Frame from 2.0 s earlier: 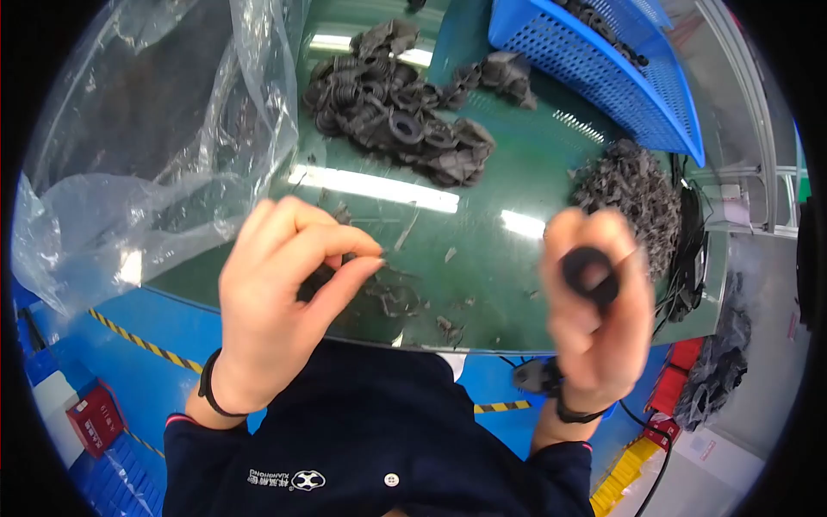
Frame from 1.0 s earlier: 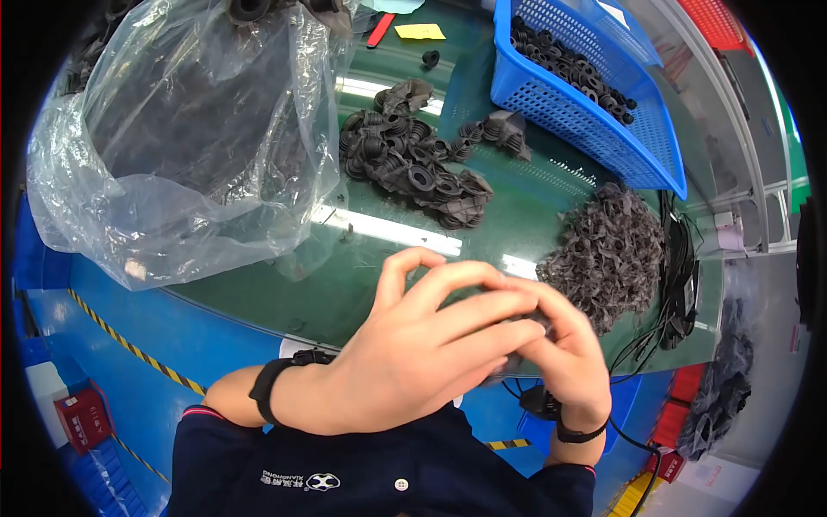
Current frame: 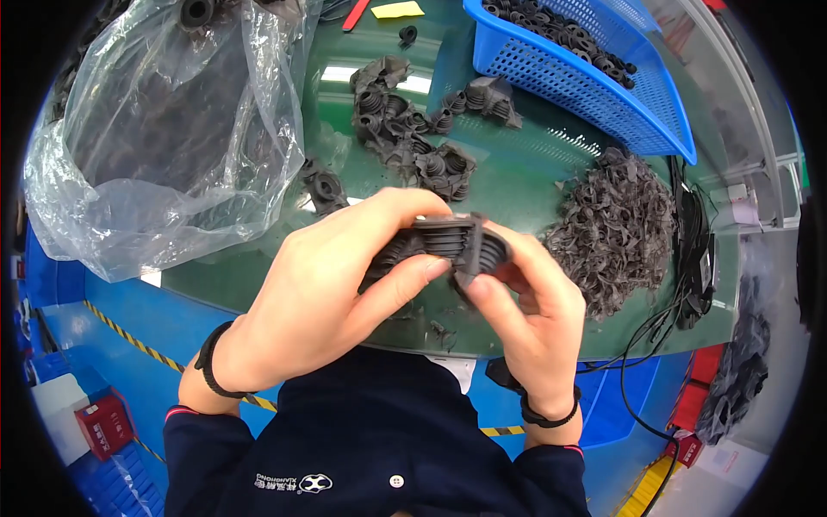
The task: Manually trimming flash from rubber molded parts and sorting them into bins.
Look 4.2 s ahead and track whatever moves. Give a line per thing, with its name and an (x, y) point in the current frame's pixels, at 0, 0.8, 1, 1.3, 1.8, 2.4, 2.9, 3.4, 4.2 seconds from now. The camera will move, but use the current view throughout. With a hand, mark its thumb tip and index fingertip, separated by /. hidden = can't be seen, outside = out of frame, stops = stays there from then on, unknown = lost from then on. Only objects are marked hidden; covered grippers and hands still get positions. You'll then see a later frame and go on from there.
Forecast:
strip of black molded rubber parts: (433, 246) (417, 297) (423, 286) (446, 240) (459, 230) (449, 228) (442, 231) (445, 232) (531, 280)
left hand: (418, 276)/(438, 220) (402, 242)/(429, 234) (396, 214)/(437, 216) (406, 299)/(418, 232) (382, 283)/(395, 239) (412, 308)/(412, 240) (404, 312)/(400, 283) (387, 268)/(383, 257) (428, 316)/(440, 271)
right hand: (465, 280)/(475, 227) (413, 338)/(410, 263) (393, 354)/(387, 305) (441, 303)/(452, 278) (434, 304)/(448, 279) (424, 332)/(444, 251) (427, 340)/(443, 273) (419, 321)/(437, 288) (708, 246)/(697, 220)

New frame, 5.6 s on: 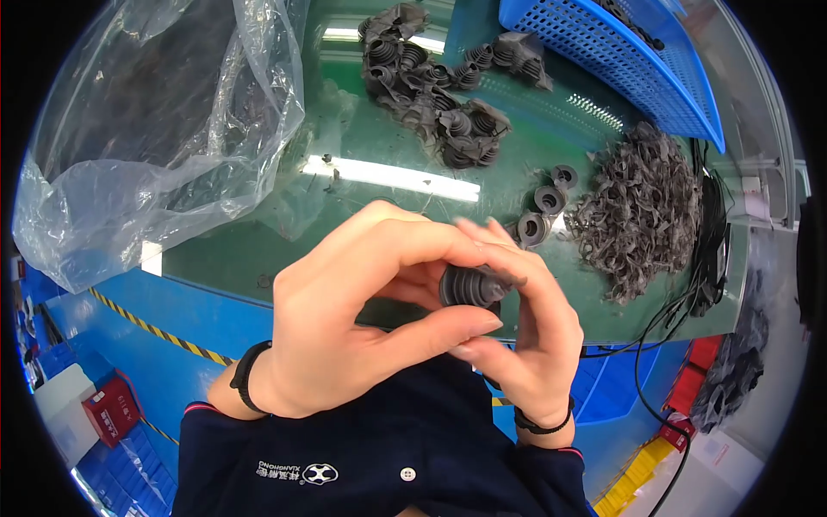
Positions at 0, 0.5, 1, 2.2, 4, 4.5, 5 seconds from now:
strip of black molded rubber parts: (527, 233) (523, 235) (528, 218) (535, 217) (508, 257) stops
yellow sticky note with handwriting: hidden hidden hidden hidden (653, 66) (653, 65) outside
left hand: (477, 320)/(470, 251) (431, 311)/(440, 281) (427, 251)/(421, 245) (457, 304)/(450, 262) (387, 215)/(398, 219) (387, 237)/(395, 238) (394, 241)/(400, 238)
right hand: (443, 337)/(474, 245) (481, 339)/(501, 239) (463, 300)/(478, 279) (472, 317)/(493, 245) (693, 89)/(701, 77) (656, 68)/(661, 61) (696, 33)/outside

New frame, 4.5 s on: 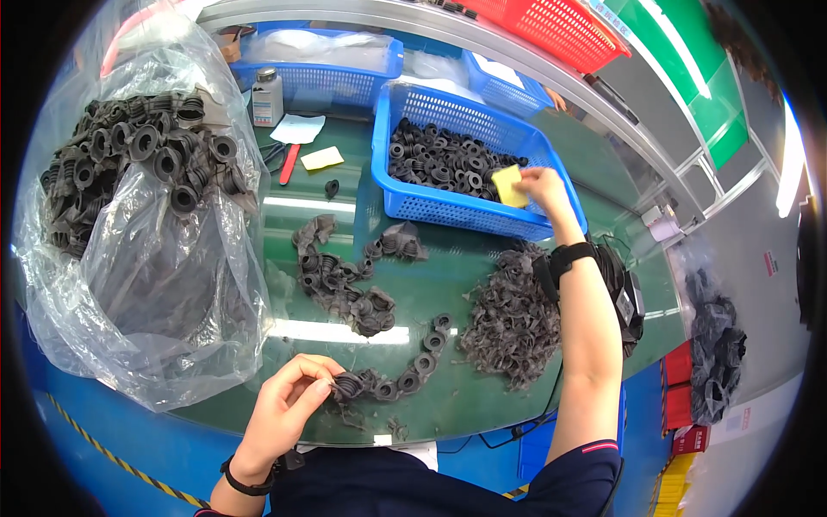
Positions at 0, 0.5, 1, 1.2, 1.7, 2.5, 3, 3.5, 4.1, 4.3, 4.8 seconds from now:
strip of black molded rubber parts: (401, 383) (398, 383) (393, 383) (396, 384) (393, 385) (388, 388) (363, 377) (373, 389) (369, 399) (376, 397) (390, 394)
yellow sticky note with handwriting: (510, 186) (428, 210) (380, 223) (348, 242) (328, 200) (311, 165) (294, 182) (294, 182) (294, 182) (294, 182) hidden
black ribbed rubber boot: hidden hidden hidden hidden hidden hidden (330, 370) (340, 397) (367, 382) (364, 401) (368, 402)
right hand: (515, 186)/(520, 176) (465, 223)/(449, 197) (423, 230)/(407, 204) (384, 214)/(371, 203) (336, 190)/(322, 171) (317, 159)/(331, 140) (377, 393)/(371, 359) (369, 402)/(363, 369) (381, 382)/(366, 369) (376, 394)/(369, 375) (368, 420)/(375, 379)

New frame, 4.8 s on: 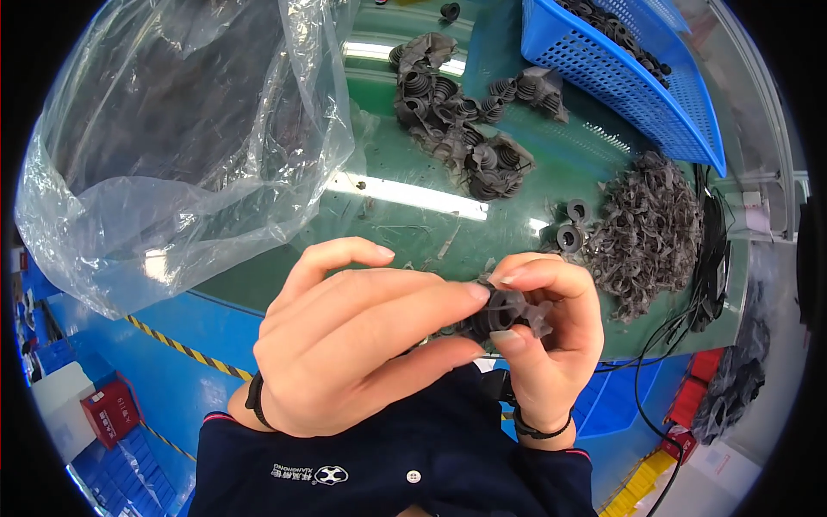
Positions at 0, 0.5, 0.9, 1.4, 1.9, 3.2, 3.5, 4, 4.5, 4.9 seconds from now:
strip of black molded rubber parts: (530, 304) (526, 306) (510, 285) (531, 297) (522, 303) (523, 272) stops
black ribbed rubber boot: (498, 311) (484, 300) (469, 305) (488, 312) (462, 316) (494, 319) (489, 295) (553, 309) (542, 294) (517, 290)
left hand: (463, 352)/(445, 291) (427, 305)/(438, 299) (471, 348)/(434, 248) (440, 324)/(448, 285) (471, 356)/(461, 286) (436, 309)/(463, 299) (436, 304)/(459, 302) (413, 311)/(422, 298) (492, 324)/(491, 256) (497, 320)/(464, 280)
right hand: (483, 337)/(516, 275) (474, 322)/(496, 278) (485, 313)/(499, 267) (495, 329)/(502, 267) (476, 337)/(488, 254) (499, 341)/(503, 329) (485, 323)/(501, 298) (546, 330)/(558, 306) (556, 277)/(508, 264) (491, 323)/(524, 293)

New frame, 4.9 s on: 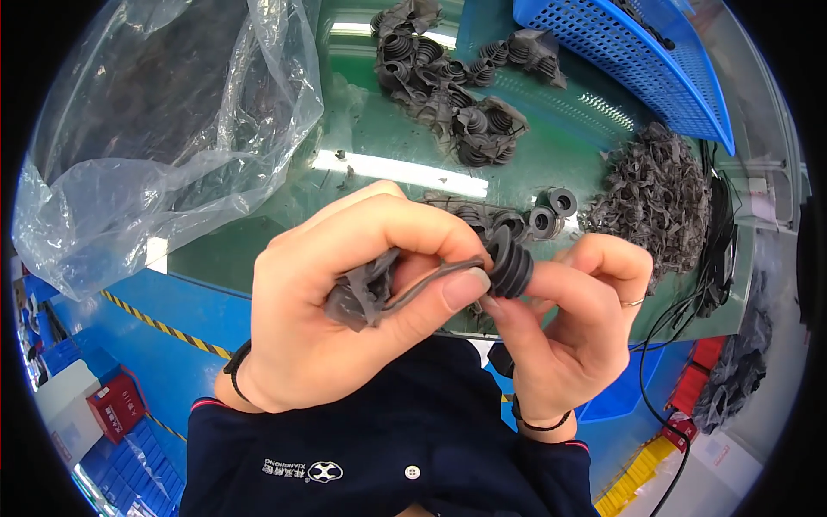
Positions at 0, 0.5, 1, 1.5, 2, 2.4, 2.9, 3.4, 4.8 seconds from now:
strip of black molded rubber parts: (498, 220) (440, 240) (410, 225) (467, 286) (458, 251) (450, 225) (437, 221) (448, 257) (427, 255)
black ribbed rubber boot: (509, 264) (503, 263) (511, 304) (535, 313) (556, 308) (549, 313) (549, 308) (552, 306) (556, 302)
black ribbed rubber boot: hidden hidden hidden hidden (505, 259) (496, 267) (485, 280) (489, 298) (464, 260)
left hand: (482, 298)/(445, 250) (413, 278)/(436, 263) (353, 244)/(396, 188) (442, 295)/(473, 224) (468, 318)/(445, 211) (432, 280)/(435, 244) (415, 269)/(420, 259) (406, 219)/(436, 225) (445, 295)/(424, 256)
right hand: (481, 302)/(518, 268) (499, 298)/(521, 287) (490, 344)/(531, 310) (524, 271)/(514, 218) (483, 297)/(520, 217) (484, 308)/(525, 236) (468, 299)/(480, 249) (472, 332)/(484, 254) (473, 298)/(508, 215)

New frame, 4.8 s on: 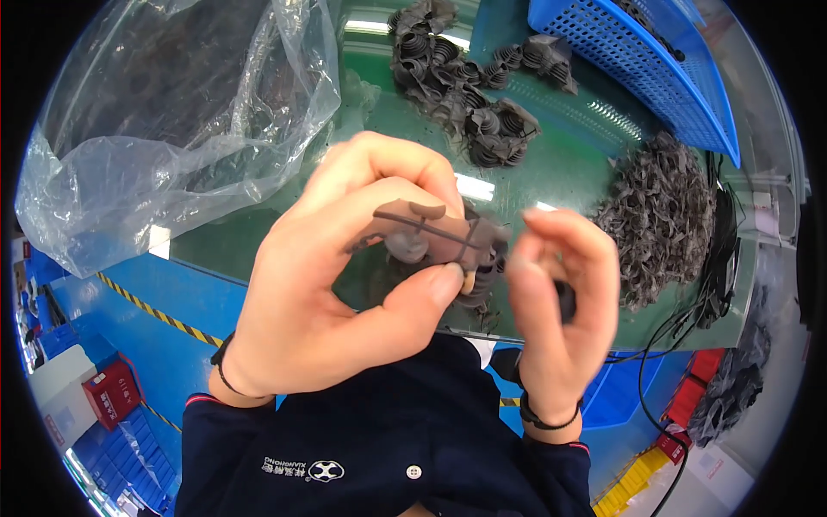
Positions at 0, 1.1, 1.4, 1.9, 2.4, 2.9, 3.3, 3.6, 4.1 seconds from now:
strip of black molded rubber parts: (446, 246) (439, 219) (444, 227) (454, 228) (447, 232) (445, 221) (446, 226) (429, 220) (432, 216)
black ribbed rubber boot: (563, 300) (553, 308) (560, 312) (572, 318) (582, 325) (559, 343) (563, 350) (549, 355) (569, 331)
black ribbed rubber boot: (481, 252) (495, 318) (487, 312) (474, 301) (491, 292) (494, 287) (508, 287) (487, 277) (502, 270)
left hand: (463, 284)/(441, 247) (427, 316)/(443, 280) (438, 267)/(435, 268) (426, 278)/(444, 258) (442, 284)/(455, 272) (368, 221)/(383, 209) (430, 302)/(467, 275) (451, 289)/(454, 285) (458, 265)/(457, 260)
right hand: (484, 293)/(521, 214) (494, 345)/(479, 217) (481, 329)/(504, 302) (484, 332)/(503, 315) (501, 320)/(498, 307) (487, 315)/(511, 295) (488, 317)/(515, 297) (488, 314)/(504, 292) (492, 307)/(518, 279)

